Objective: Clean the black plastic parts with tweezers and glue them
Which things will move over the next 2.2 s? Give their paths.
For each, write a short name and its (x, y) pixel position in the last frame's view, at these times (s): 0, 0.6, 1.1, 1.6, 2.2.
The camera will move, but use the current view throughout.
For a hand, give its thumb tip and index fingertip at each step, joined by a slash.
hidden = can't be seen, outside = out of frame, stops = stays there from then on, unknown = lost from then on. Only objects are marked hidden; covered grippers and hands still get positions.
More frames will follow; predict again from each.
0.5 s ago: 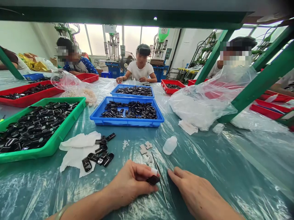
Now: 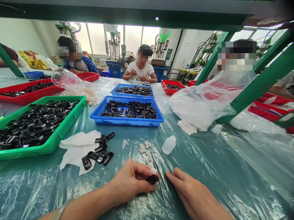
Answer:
left hand: (160, 190)/(157, 185) (160, 195)/(155, 189) (160, 195)/(160, 188) (160, 194)/(159, 188) (161, 195)/(163, 187)
right hand: (178, 180)/(166, 180) (166, 174)/(163, 168) (157, 166)/(156, 172) (161, 163)/(159, 174) (154, 182)/(153, 179)

